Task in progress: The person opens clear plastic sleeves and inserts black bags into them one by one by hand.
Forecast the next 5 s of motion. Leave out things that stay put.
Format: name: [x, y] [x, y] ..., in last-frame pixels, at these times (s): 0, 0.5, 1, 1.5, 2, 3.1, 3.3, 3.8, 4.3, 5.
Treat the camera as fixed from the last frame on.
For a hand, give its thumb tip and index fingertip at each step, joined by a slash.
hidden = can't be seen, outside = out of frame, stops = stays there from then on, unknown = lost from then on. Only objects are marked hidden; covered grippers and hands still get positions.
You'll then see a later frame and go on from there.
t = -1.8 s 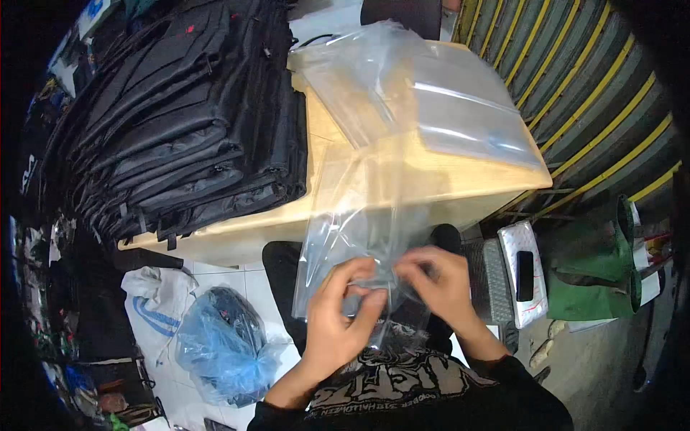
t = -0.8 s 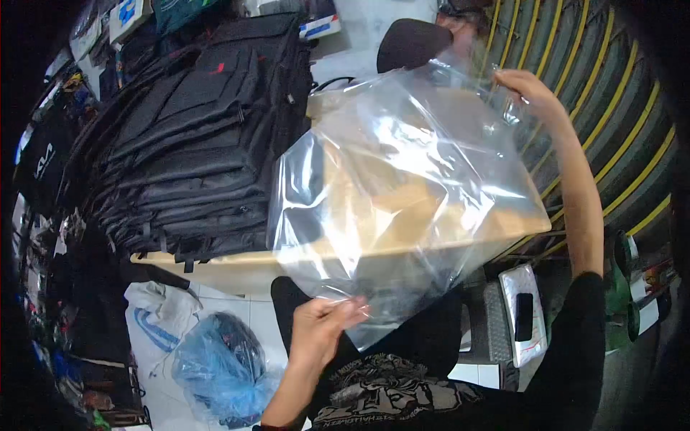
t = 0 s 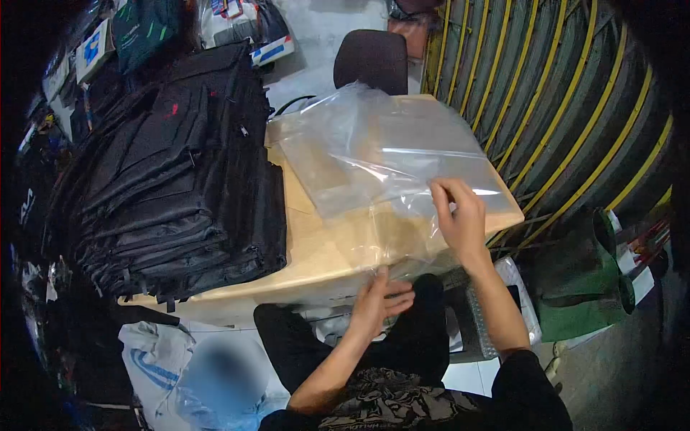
clear plastic sleeve: [383, 189] [391, 220] [408, 226] [395, 209] [414, 229] [368, 227] [363, 222] [334, 209] [350, 206] [315, 213]
left hand: [394, 274]/[398, 281] [411, 185]/[403, 186] [327, 93]/[337, 89] [316, 94]/[334, 93] [318, 114]/[347, 102] [295, 135]/[284, 125] [302, 139]/[286, 124] [282, 130]/[301, 123] [343, 149]/[347, 140] [393, 289]/[387, 257]
right hand: [429, 194]/[428, 187] [409, 277]/[403, 266] [466, 304]/[468, 305] [436, 334]/[444, 330] [414, 167]/[421, 153] [406, 110]/[404, 110] [406, 109]/[399, 110] [355, 221]/[373, 191] [370, 176]/[378, 139] [399, 337]/[378, 298]

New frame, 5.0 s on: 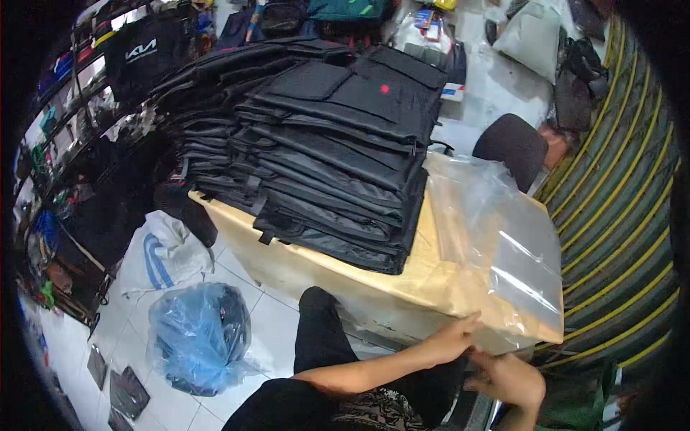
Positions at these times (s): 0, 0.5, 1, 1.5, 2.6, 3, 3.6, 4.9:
clear plastic sleeve: [483, 253] [463, 258] [463, 258] [463, 258] [463, 258] [463, 258] hidden [519, 279]
black fabric bag with red logo: [340, 99] [317, 96] [313, 91] [334, 128] [417, 242] [438, 236] [522, 258] [512, 374]
left hand: [475, 337]/[480, 312] [368, 253]/[381, 235] [308, 192]/[321, 178] [293, 140]/[288, 135] [367, 287]/[351, 241] [410, 276]/[371, 237] [549, 313]/[545, 215] [516, 316]/[524, 311]
right hand: [473, 371]/[475, 336] [346, 133]/[351, 84] [357, 114]/[352, 92] [339, 218]/[339, 166] [522, 284]/[524, 244] [491, 285]/[513, 275] [558, 269]/[571, 230] [518, 359]/[554, 326]

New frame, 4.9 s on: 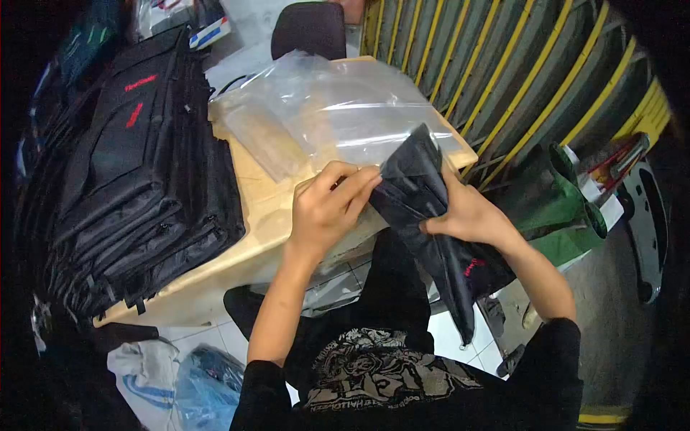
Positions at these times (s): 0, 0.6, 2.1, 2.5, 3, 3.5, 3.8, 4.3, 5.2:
clear plastic sleeve: [340, 145] [336, 125] [323, 141] [322, 145] [310, 168] [322, 182] [332, 184] [335, 185] [340, 201]
black fabric bag with red logo: [442, 232] [385, 201] [332, 175] [317, 171] [317, 154] [322, 150] [330, 149] [326, 154] [330, 166]
left hand: [375, 184]/[376, 173] [364, 180]/[358, 177] [366, 149]/[369, 136] [377, 153]/[383, 140] [375, 198]/[391, 175] [420, 260]/[440, 238] [391, 289]/[407, 263] [400, 297]/[407, 282] [286, 271]/[289, 266]
right hand: [428, 220]/[444, 156] [368, 155]/[401, 114] [426, 191]/[386, 159] [354, 230]/[386, 174] [375, 143]/[386, 148] [374, 148]/[360, 143] [367, 157]/[355, 158] [356, 182]/[343, 186] [428, 217]/[419, 221]

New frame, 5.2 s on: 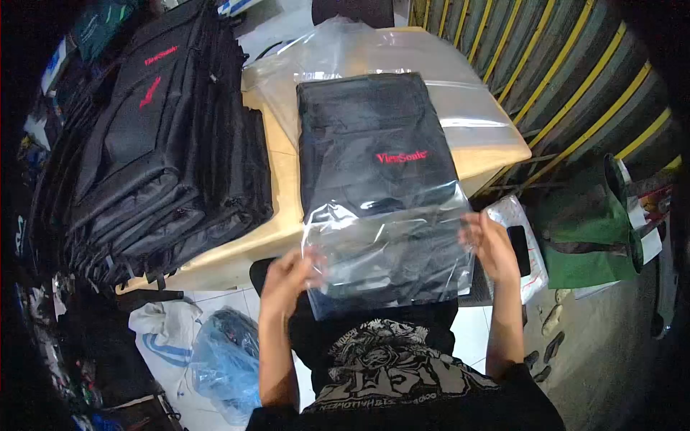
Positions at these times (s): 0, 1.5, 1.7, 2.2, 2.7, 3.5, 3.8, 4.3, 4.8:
clear plastic sleeve: [379, 189] [391, 198] [390, 194] [385, 185] [377, 177] [357, 222] [247, 280] [264, 408] outside
black fabric bag with red logo: [372, 149] [386, 171] [387, 167] [382, 166] [374, 166] [363, 220] [302, 295] [264, 414] outside
left hand: [313, 260]/[317, 253] [320, 247]/[329, 259] [331, 253]/[337, 264] [325, 252]/[335, 257] [339, 258]/[340, 259] [416, 377]/[415, 370] outside outside outside
right hand: [473, 218]/[463, 220] [484, 209]/[472, 217] [474, 217]/[465, 225] [466, 225]/[461, 223] [443, 227]/[445, 226] [425, 243]/[419, 225] [373, 243]/[359, 223] [264, 372]/[271, 371] [265, 361]/[268, 362]

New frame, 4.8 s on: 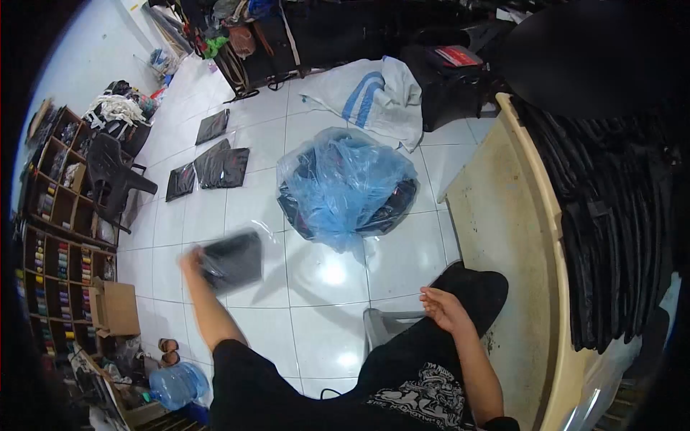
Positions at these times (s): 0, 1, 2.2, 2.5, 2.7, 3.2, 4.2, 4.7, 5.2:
clear plastic sleeve: [232, 262] [242, 134] hidden hidden hidden hidden hidden hidden hidden
black fabric bag with red logo: [230, 262] [242, 134] hidden hidden hidden hidden hidden hidden hidden
clear plastic sleeve: hidden hidden [620, 374] [620, 365] [621, 372] [623, 381] [627, 372] [634, 376] hidden
left hand: [195, 243]/[194, 246] [341, 255]/[336, 248] [585, 399]/[591, 395] [587, 380]/[589, 377] [595, 382]/[598, 380] [606, 386]/[613, 382] [598, 407]/[617, 402] [602, 372]/[603, 370] [605, 398]/[625, 376]
right hand: [431, 293]/[423, 290] [474, 329]/[470, 327] outside [583, 417]/[588, 416] [596, 397]/[596, 394] [600, 402]/[610, 399] unknown

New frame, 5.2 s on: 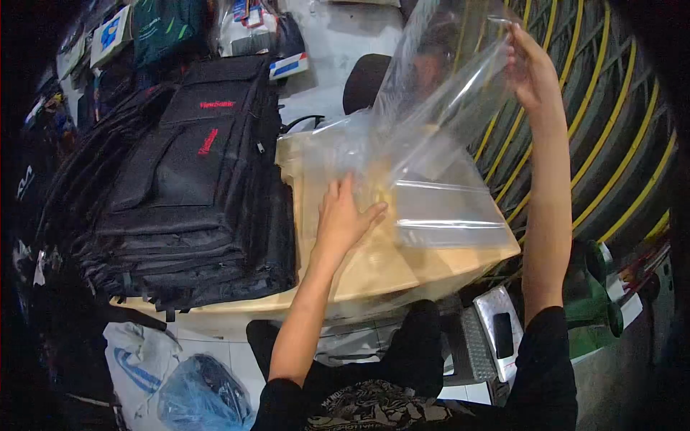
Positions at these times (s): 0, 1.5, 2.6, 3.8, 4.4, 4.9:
clear plastic sleeve: [437, 92] [419, 161] [463, 269] [489, 238] [524, 258] [499, 245]
left hand: [374, 207]/[348, 177] [406, 225]/[380, 193] [464, 234]/[460, 239] [491, 159]/[498, 145] [550, 369]/[550, 364] [526, 387]/[530, 376]
right hand: [516, 32]/[505, 27] [505, 97]/[499, 99] [461, 279]/[489, 249] [523, 258]/[536, 252] [528, 253]/[534, 247] [483, 177]/[490, 177]

